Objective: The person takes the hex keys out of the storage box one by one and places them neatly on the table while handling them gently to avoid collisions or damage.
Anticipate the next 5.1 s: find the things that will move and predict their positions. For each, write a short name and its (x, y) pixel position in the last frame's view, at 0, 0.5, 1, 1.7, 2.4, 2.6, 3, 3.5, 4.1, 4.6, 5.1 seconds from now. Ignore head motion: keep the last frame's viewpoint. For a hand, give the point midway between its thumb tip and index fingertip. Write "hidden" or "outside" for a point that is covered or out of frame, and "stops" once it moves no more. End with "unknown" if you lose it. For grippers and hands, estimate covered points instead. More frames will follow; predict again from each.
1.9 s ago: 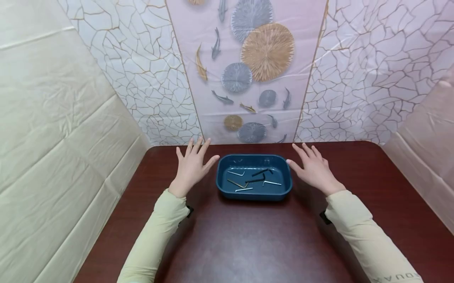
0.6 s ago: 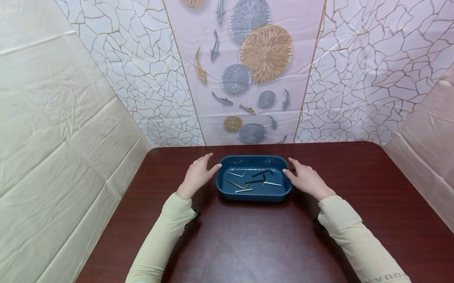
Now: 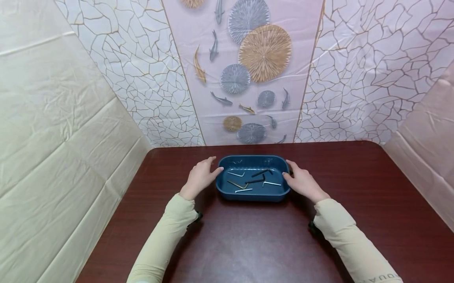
left hand: (224, 162) (225, 166) (227, 164) (242, 159) (246, 167) stops

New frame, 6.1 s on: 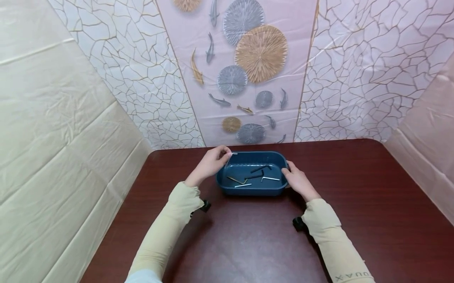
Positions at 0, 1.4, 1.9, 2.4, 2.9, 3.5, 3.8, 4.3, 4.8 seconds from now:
silver hex key: (229, 158) (210, 205) (210, 210) (210, 210) (209, 209) stops
left hand: (236, 154) (216, 198) (217, 203) (217, 203) (215, 202) (212, 201) stops

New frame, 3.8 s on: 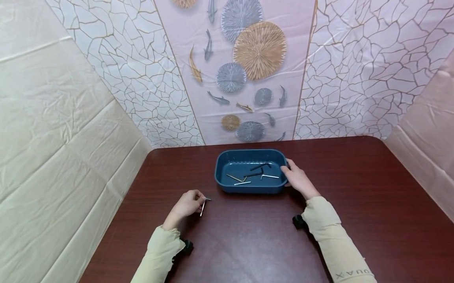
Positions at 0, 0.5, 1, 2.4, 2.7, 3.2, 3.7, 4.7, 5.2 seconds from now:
left hand: (210, 199) (210, 199) (211, 202) (224, 176) (233, 173) (244, 173) (248, 180) stops

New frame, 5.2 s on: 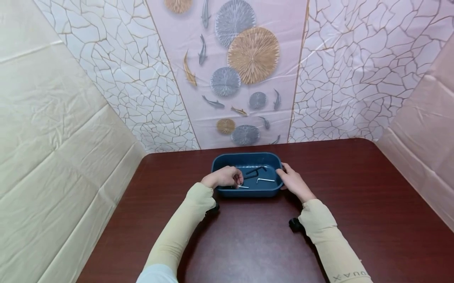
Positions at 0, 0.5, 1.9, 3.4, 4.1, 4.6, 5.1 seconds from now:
gold hex key: hidden hidden (229, 172) (211, 199) (212, 207) (212, 211) (212, 211)
left hand: (244, 185) (244, 184) (239, 166) (218, 189) (220, 198) (220, 202) (218, 202)

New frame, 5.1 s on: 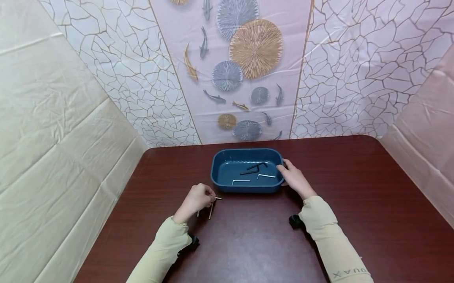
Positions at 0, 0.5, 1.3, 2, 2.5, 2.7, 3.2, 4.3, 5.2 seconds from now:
left hand: (219, 198) (217, 198) (216, 198) (215, 194) (217, 183) (222, 178) (235, 174) (240, 179) (241, 180)

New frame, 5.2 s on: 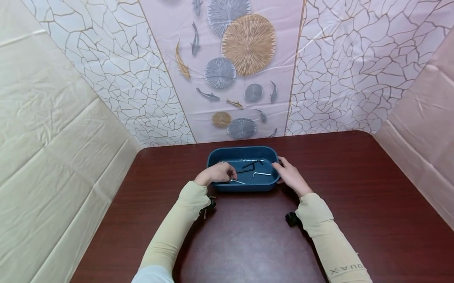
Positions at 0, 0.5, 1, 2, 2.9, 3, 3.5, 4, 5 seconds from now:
silver hex key: (237, 182) (233, 182) (232, 182) (232, 181) (236, 181) (238, 182) (232, 175) (231, 174) (227, 191)
left hand: (237, 179) (238, 179) (237, 180) (238, 182) (242, 181) (242, 181) (237, 173) (235, 171) (230, 192)

